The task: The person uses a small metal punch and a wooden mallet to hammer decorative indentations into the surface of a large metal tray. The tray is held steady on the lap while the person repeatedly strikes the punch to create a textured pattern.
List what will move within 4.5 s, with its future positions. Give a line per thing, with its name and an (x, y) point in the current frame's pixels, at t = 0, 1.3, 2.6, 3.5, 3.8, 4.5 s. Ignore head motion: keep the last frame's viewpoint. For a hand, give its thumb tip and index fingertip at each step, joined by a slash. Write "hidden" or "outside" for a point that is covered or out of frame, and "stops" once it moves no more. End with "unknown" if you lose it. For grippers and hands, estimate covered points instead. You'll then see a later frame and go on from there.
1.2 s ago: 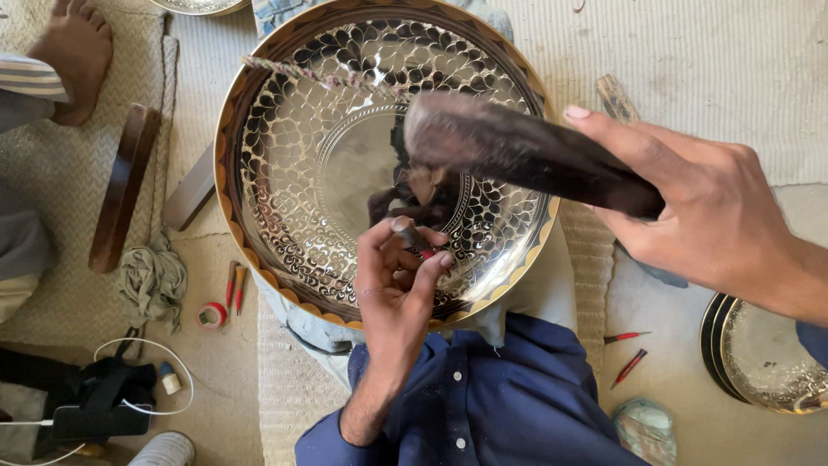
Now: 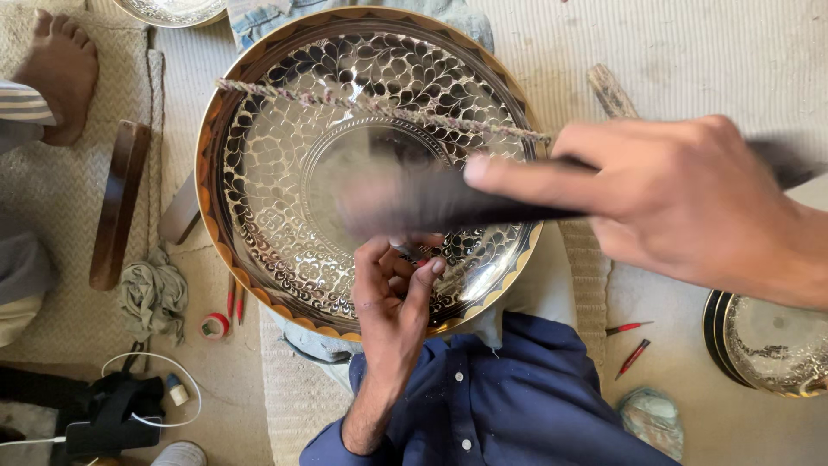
dark wooden mallet stick: (569, 185) (557, 183) (603, 215) (534, 199) (575, 220) (529, 200)
small metal punch with red tape: (413, 254) (417, 251) (393, 264) (416, 259) stops
left hand: (432, 262)/(405, 235) (429, 261)/(408, 231) (418, 273)/(381, 240) (432, 273)/(411, 238) stops
right hand: (607, 186)/(486, 166) (600, 210)/(498, 141) (545, 256)/(576, 229) (580, 228)/(520, 165) (592, 221)/(506, 178) (586, 222)/(510, 158)

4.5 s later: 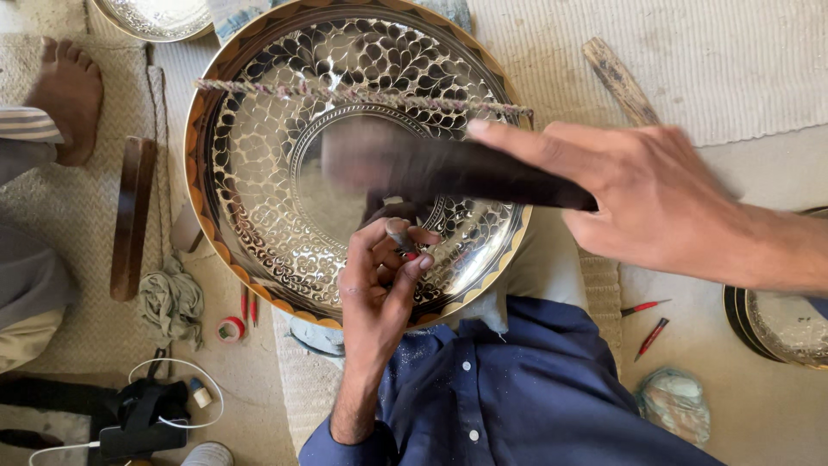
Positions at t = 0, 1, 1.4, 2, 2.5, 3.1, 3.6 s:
dark wooden mallet stick: (511, 172) (509, 163) (534, 175) (504, 139) (501, 170) (510, 175) (504, 166)
small metal punch with red tape: (405, 245) (398, 241) (386, 235) (402, 238) (393, 238) stops
left hand: (422, 256)/(403, 224) (419, 254)/(398, 225) (407, 248)/(375, 219) (415, 251)/(396, 223) (410, 250)/(384, 223) stops
right hand: (575, 191)/(485, 129) (549, 182)/(480, 120) (577, 186)/(484, 140) (568, 173)/(506, 137) (552, 181)/(471, 132) (556, 185)/(458, 129) (576, 181)/(472, 148)

